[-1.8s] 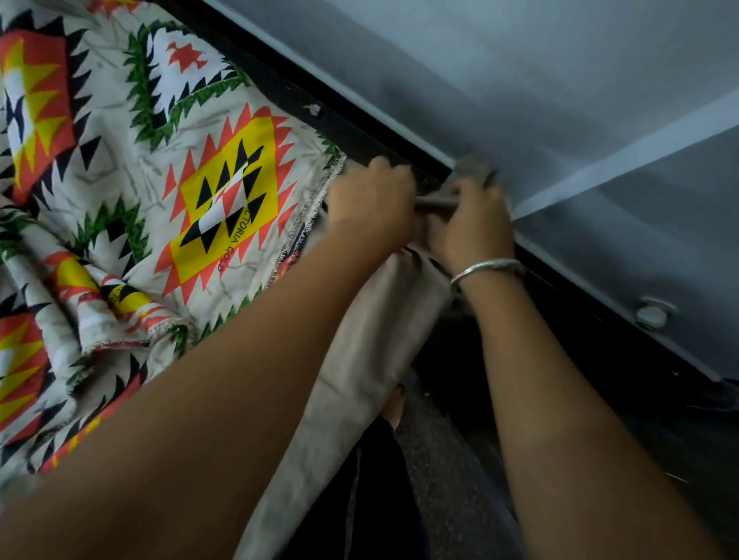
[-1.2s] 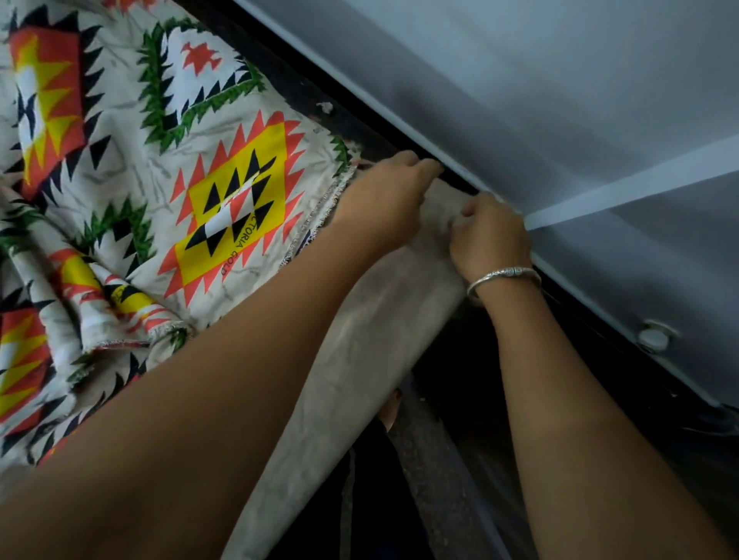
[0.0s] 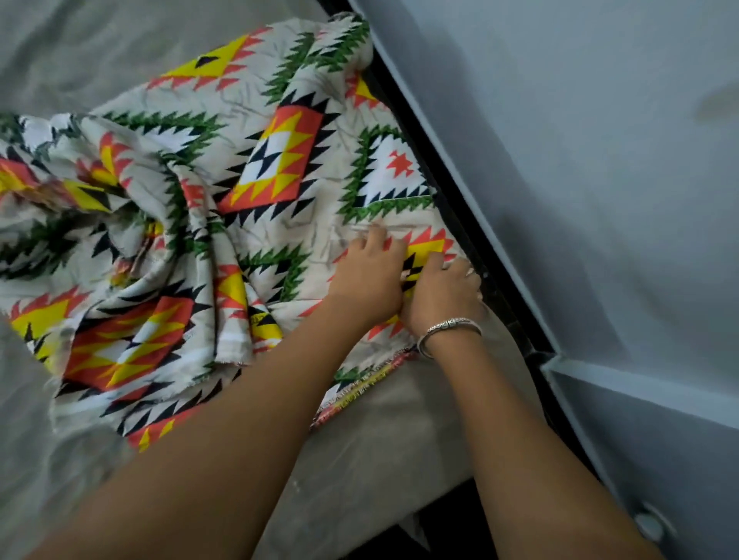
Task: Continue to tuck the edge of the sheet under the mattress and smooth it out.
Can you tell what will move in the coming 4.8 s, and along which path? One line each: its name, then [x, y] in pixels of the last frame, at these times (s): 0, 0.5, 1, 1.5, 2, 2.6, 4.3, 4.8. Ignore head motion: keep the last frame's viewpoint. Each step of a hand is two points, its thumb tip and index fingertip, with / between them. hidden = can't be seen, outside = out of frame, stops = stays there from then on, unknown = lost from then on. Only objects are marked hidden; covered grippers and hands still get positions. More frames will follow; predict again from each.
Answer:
grey bed sheet: [375, 450] [375, 450] [375, 450] [375, 450] [375, 450] [375, 450] [303, 199] [304, 211]
colourful patterned cloth: [231, 231] [193, 233] [200, 232] [221, 226] [224, 238] [214, 241] [147, 255] [142, 253]
left hand: [398, 275]/[397, 242] [380, 322]/[370, 261] [408, 348]/[378, 270] [413, 347]/[375, 271] [398, 323]/[374, 265] [382, 335]/[377, 266] [285, 331]/[289, 339] unknown
right hand: [417, 285]/[438, 256] [380, 320]/[405, 254] [391, 326]/[398, 259] [399, 332]/[390, 263] [407, 327]/[389, 260] [410, 327]/[390, 259] [276, 304]/[293, 251] [260, 318]/[261, 263]

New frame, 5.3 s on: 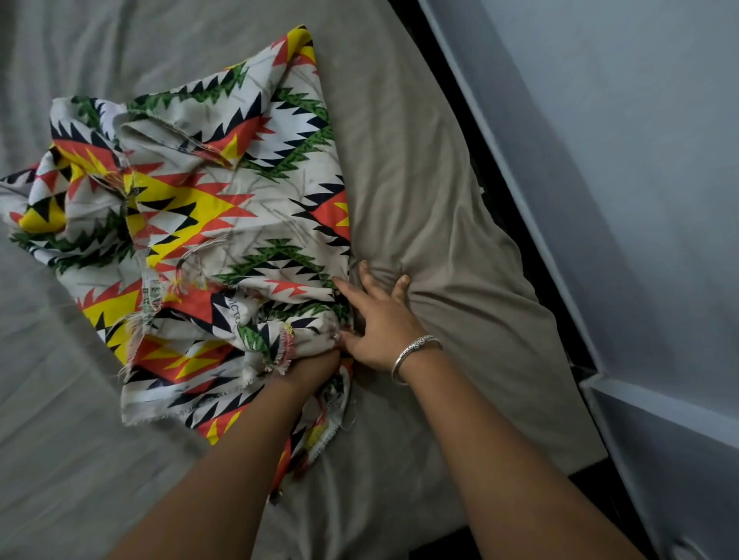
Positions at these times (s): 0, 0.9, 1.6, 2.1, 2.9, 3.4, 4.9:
grey bed sheet: [387, 219] [399, 201] [437, 225] [426, 317] [393, 268] [337, 28] outside
colourful patterned cloth: [202, 242] [218, 297] stops
left hand: [376, 346]/[372, 349] [442, 246]/[411, 235] [500, 237]/[481, 250] [515, 330]/[509, 331] [466, 277]/[427, 241] [404, 174]/[368, 158] [339, 48]/[275, 2]
right hand: [335, 330]/[331, 269] [449, 220]/[463, 201] [499, 203]/[507, 201] [487, 266]/[502, 258] [452, 251]/[452, 202] [384, 162]/[360, 134] [321, 45]/outside

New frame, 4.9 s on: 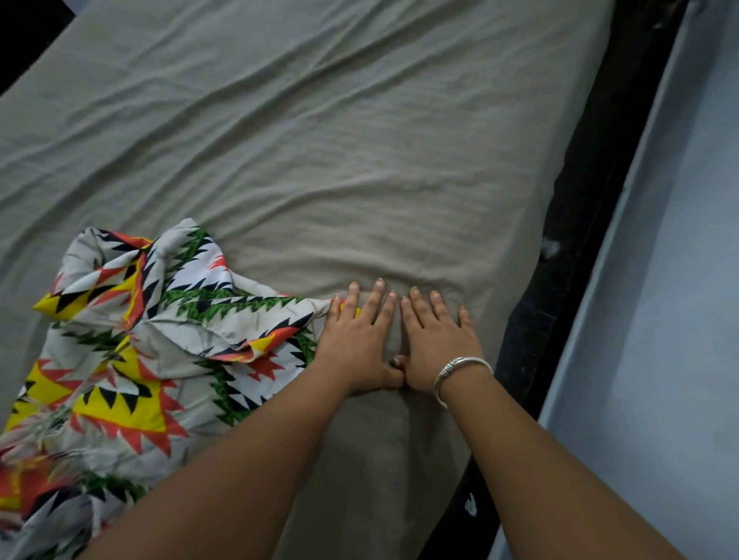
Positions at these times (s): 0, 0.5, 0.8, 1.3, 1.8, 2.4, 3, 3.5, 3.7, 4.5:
grey bed sheet: [335, 196] [277, 171] [248, 146] [248, 149] [255, 145] [194, 129] [259, 114] [324, 112] [327, 133] [334, 143]
left hand: [403, 366]/[394, 287] [387, 355]/[387, 296] [290, 218]/[279, 188] [320, 209]/[289, 184] [306, 195]/[269, 172] [236, 209]/[193, 176] [307, 146]/[279, 135] [368, 152]/[328, 136] [415, 168]/[369, 153] [467, 210]/[407, 180]
right hand: [391, 350]/[403, 287] [384, 355]/[401, 297] [319, 232]/[322, 230] [327, 223]/[318, 192] [307, 214]/[308, 178] [239, 218]/[229, 172] [310, 159]/[291, 131] [367, 167]/[353, 128] [409, 180]/[410, 138] [433, 183]/[448, 147]

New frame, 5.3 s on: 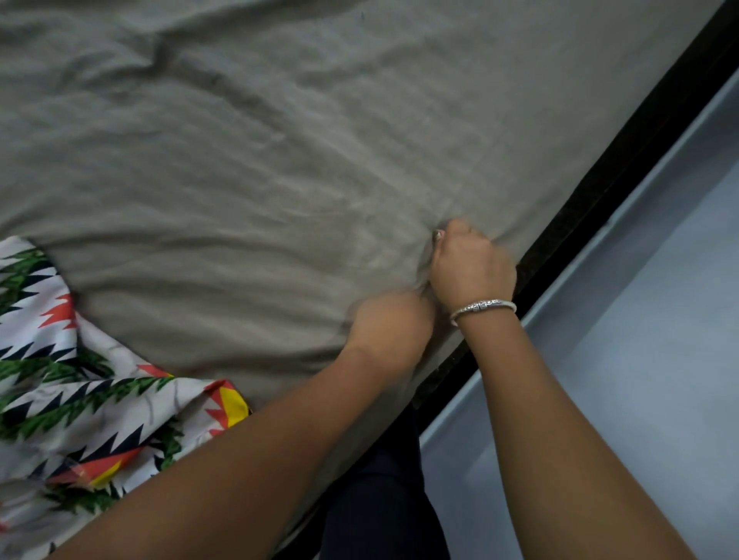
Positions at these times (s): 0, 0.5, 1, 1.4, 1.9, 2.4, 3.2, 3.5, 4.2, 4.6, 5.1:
grey bed sheet: [300, 185] [288, 177] [295, 123] outside outside outside outside outside outside outside outside
left hand: [415, 322]/[407, 328] [397, 233]/[380, 191] [393, 169]/[371, 118] [350, 33]/outside [366, 60]/[329, 26] outside outside outside outside outside outside
right hand: [442, 224]/[455, 228] [420, 197]/[444, 165] [441, 142]/[474, 91] [362, 45]/outside [377, 64]/[399, 24] outside outside outside outside outside outside

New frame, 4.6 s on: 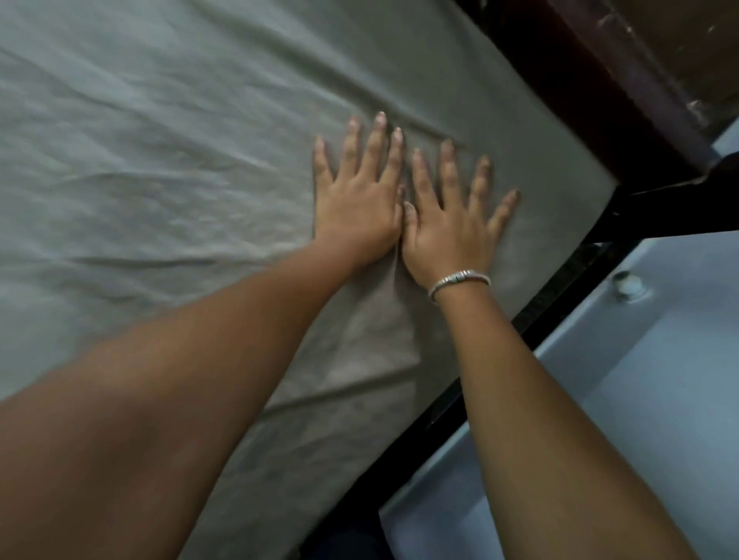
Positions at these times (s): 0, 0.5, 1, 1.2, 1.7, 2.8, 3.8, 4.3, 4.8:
grey bed sheet: [254, 196] [285, 161] [287, 198] [269, 215] [211, 237] [92, 233] [25, 399] [11, 427] outside
left hand: [399, 188]/[394, 129] [476, 155]/[488, 101] [511, 226]/[512, 175] [445, 191]/[437, 135] [291, 173]/[241, 117] [104, 187]/[71, 157] [67, 383]/[21, 364] [32, 489]/outside outside
right hand: [407, 205]/[423, 154] [457, 178]/[486, 121] [514, 230]/[564, 188] [446, 193]/[482, 128] [357, 150]/[387, 83] [95, 161]/[103, 108] [68, 350]/[41, 308] [3, 478]/outside outside

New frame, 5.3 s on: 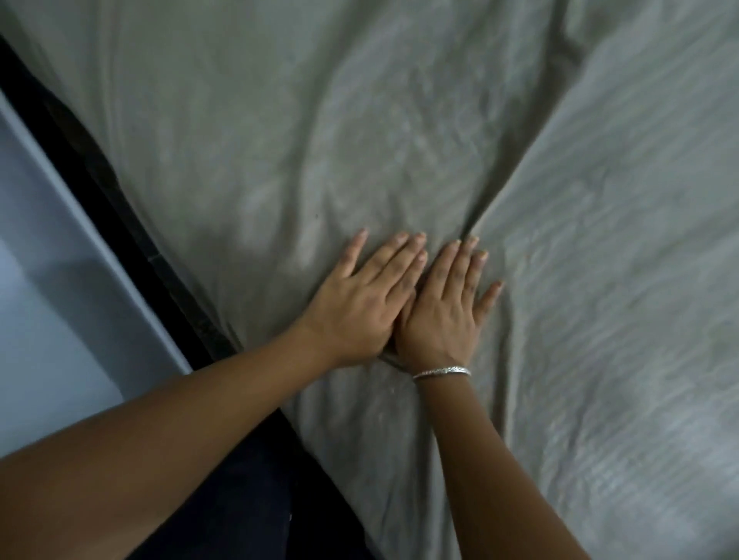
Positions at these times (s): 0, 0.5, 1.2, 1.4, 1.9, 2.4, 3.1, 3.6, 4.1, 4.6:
grey bed sheet: [439, 231] [422, 263] [339, 94] [320, 54] outside outside outside outside outside outside
left hand: [405, 284]/[414, 246] [298, 261]/[296, 203] [221, 139]/[181, 61] [214, 82]/[182, 11] [160, 7]/outside outside outside/[28, 20] outside outside outside
right hand: [412, 278]/[454, 250] [306, 246]/[362, 193] [229, 104]/[291, 43] [233, 66]/[310, 19] outside outside outside/[127, 26] outside/[96, 16] outside outside

